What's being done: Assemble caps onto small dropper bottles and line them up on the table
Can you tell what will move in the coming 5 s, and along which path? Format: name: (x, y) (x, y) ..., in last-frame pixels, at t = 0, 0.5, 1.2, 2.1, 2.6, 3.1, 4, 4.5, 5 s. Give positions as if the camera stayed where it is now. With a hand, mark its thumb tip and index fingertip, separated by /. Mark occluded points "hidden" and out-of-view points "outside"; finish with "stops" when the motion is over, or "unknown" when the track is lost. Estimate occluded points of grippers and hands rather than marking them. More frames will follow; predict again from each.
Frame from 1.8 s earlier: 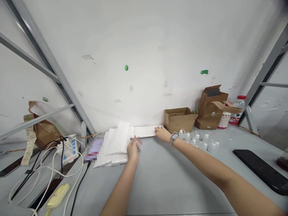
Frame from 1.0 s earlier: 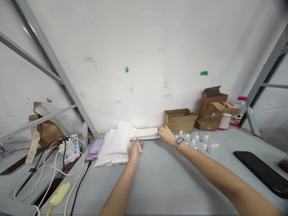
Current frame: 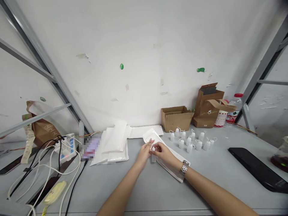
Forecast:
white bubble mailer: (166, 154) (161, 171) (162, 177) (160, 182) (157, 173) (159, 168) (161, 169) (157, 170) (156, 170)
small white dropper bottle: (153, 156) (161, 141) hidden hidden hidden hidden hidden hidden hidden
small white dropper bottle: (172, 137) (172, 137) (172, 137) (172, 137) (173, 137) (166, 137) hidden hidden hidden
small white dropper bottle: (181, 144) (181, 144) (181, 144) (181, 144) hidden hidden (181, 142) (168, 137) hidden
left hand: (152, 141)/(155, 141) (152, 146)/(143, 137) (163, 150)/(163, 151) (162, 150)/(163, 150) (159, 154)/(158, 149) (162, 153)/(162, 151) (155, 144)/(156, 147) (164, 156)/(163, 151) (164, 157)/(163, 151)
right hand: (151, 151)/(153, 148) (163, 136)/(165, 132) (161, 139)/(163, 138) (159, 143)/(160, 147) (173, 130)/(174, 132) (167, 137)/(165, 137) (179, 135)/(184, 138) (171, 133)/(171, 138) (164, 140)/(166, 146)

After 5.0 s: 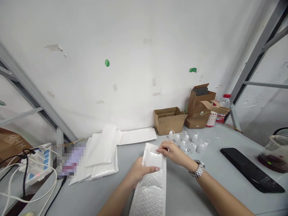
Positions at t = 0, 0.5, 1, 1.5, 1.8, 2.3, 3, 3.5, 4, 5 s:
white bubble mailer: (150, 183) (150, 182) (153, 184) (149, 181) (148, 180) (144, 158) (143, 178) (138, 189) (137, 161) (105, 145)
left hand: (158, 168)/(157, 159) (156, 163)/(155, 155) (158, 166)/(157, 157) (154, 165)/(156, 159) (152, 156)/(153, 154) (149, 175)/(140, 151) (150, 157)/(150, 152) (138, 146)/(138, 149) (109, 152)/(110, 146) (92, 164)/(92, 157)
right hand: (157, 147)/(160, 153) (158, 145)/(158, 151) (154, 151)/(150, 151) (159, 142)/(157, 150) (157, 143)/(160, 154) (144, 180)/(144, 155) (154, 141)/(148, 139) (150, 154)/(146, 143) (154, 165)/(157, 169) unknown

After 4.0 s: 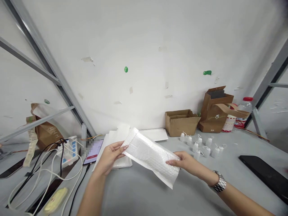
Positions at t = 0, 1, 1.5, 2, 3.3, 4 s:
white bubble mailer: (151, 157) (121, 140) stops
white bubble mailer: (151, 134) (151, 134) (151, 134) (149, 136) (163, 161) (157, 182)
small white dropper bottle: (197, 155) (197, 155) (197, 155) (197, 155) (160, 170) (174, 149)
left hand: (127, 146)/(127, 142) (112, 156)/(111, 150) (129, 152)/(128, 145) (147, 143)/(152, 136) (152, 147)/(149, 146) (161, 161)/(160, 158)

